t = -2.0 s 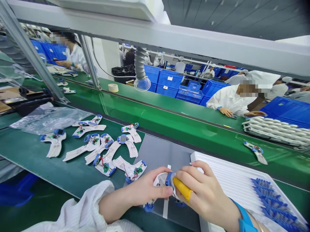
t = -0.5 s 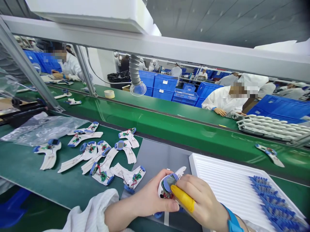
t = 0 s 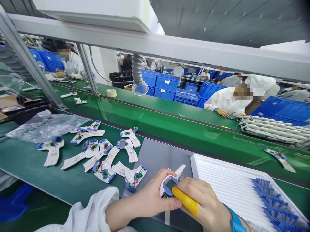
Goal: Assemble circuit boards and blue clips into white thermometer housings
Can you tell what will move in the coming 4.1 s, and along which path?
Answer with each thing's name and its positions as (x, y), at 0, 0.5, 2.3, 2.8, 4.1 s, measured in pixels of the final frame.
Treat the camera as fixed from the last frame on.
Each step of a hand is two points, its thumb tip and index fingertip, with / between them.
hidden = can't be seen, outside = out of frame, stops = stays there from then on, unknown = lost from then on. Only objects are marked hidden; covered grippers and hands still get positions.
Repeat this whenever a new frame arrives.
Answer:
white thermometer housing with circuit board: (170, 184) (172, 190) (160, 177) (169, 181) (167, 179)
small blue plastic clip: hidden hidden hidden (207, 178) (174, 183)
left hand: (181, 206)/(177, 180) (178, 207)/(180, 190) (163, 170)/(157, 164) (170, 179)/(162, 164) (171, 180)/(162, 159)
right hand: (181, 202)/(174, 193) (183, 205)/(174, 201) (247, 178)/(250, 180) (214, 175)/(211, 177) (177, 186)/(173, 179)

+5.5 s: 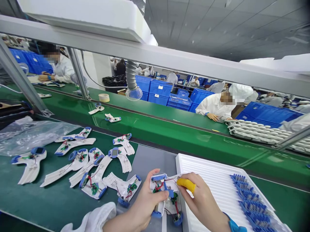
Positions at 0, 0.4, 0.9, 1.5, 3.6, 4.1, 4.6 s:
white thermometer housing with circuit board: (161, 188) (161, 189) (160, 188) (159, 186) (213, 149) stops
white thermometer housing with circuit board: (173, 209) (173, 209) (173, 209) (173, 209) hidden (166, 208) (163, 205)
left hand: (171, 191)/(158, 170) (169, 193)/(158, 172) (168, 193)/(157, 171) (167, 185)/(156, 167) unknown
right hand: (182, 185)/(179, 184) (181, 186)/(178, 187) (183, 188)/(180, 187) (172, 191)/(168, 180) (164, 212)/(159, 204) (182, 223)/(174, 203) (187, 212)/(180, 199)

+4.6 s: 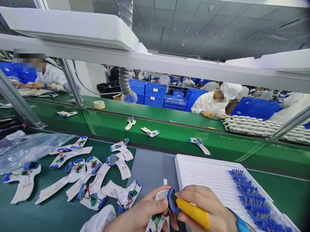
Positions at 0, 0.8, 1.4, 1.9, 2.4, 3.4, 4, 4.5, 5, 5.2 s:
white thermometer housing with circuit board: (162, 208) (161, 208) (161, 198) (146, 165) (160, 131) (154, 171) stops
white thermometer housing with circuit board: (130, 122) (130, 122) (130, 122) (130, 122) (130, 122) (162, 116) (119, 162) hidden (120, 213) (126, 221)
white thermometer housing with circuit board: (151, 132) (151, 132) (151, 132) (151, 132) (170, 128) (165, 150) (160, 153) (155, 157) stops
left hand: (166, 199)/(177, 196) (161, 184)/(179, 200) (173, 219)/(171, 192) (153, 158)/(151, 158) (160, 128)/(159, 128) (160, 131)/(158, 131) (136, 183)/(138, 159) (134, 205)/(148, 176) outside/(158, 197) outside/(166, 217)
right hand: (184, 211)/(177, 200) (183, 206)/(180, 202) (170, 213)/(165, 207) (160, 168)/(159, 160) (170, 135)/(171, 133) (168, 159)/(161, 155) (149, 164)/(148, 160) (149, 224)/(138, 205) (163, 229)/(152, 212) (161, 226)/(151, 211)

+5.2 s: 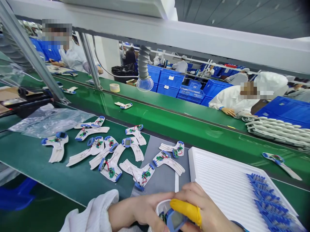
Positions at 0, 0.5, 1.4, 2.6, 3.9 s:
left hand: outside/(186, 208) (177, 216)/(181, 197) (180, 205)/(181, 192) (183, 213)/(182, 196) (187, 222)/(179, 185)
right hand: (181, 215)/(172, 200) (191, 224)/(178, 199) (188, 217)/(183, 201) (185, 213)/(181, 199) (182, 194)/(182, 197)

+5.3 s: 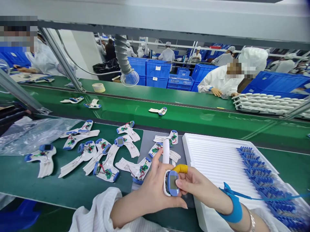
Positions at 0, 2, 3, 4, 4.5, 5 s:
white thermometer housing with circuit board: (169, 177) hidden hidden (184, 166) (180, 166) (175, 165)
white thermometer housing with circuit board: (158, 111) hidden (173, 186) stops
small blue plastic clip: hidden hidden hidden (189, 174) (186, 168) (183, 170)

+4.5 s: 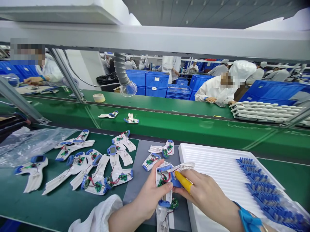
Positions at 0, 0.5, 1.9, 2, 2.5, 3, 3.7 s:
white thermometer housing with circuit board: (151, 161) (151, 161) (159, 163) (157, 163) (154, 163) (158, 168) (164, 178)
white thermometer housing with circuit board: (166, 180) (161, 178) (190, 122) stops
small blue plastic clip: hidden hidden hidden hidden hidden (235, 176) (175, 186)
left hand: (174, 182)/(163, 161) (172, 181)/(163, 163) (157, 164)/(153, 153) (157, 165)/(153, 154) (157, 162)/(151, 154) (158, 172)/(155, 158) (170, 180)/(165, 163)
right hand: (177, 189)/(178, 179) (175, 187)/(175, 168) (195, 127)/(195, 126) (195, 127)/(195, 126) (249, 176)/(252, 182) (239, 171)/(236, 175) (174, 176)/(173, 177)

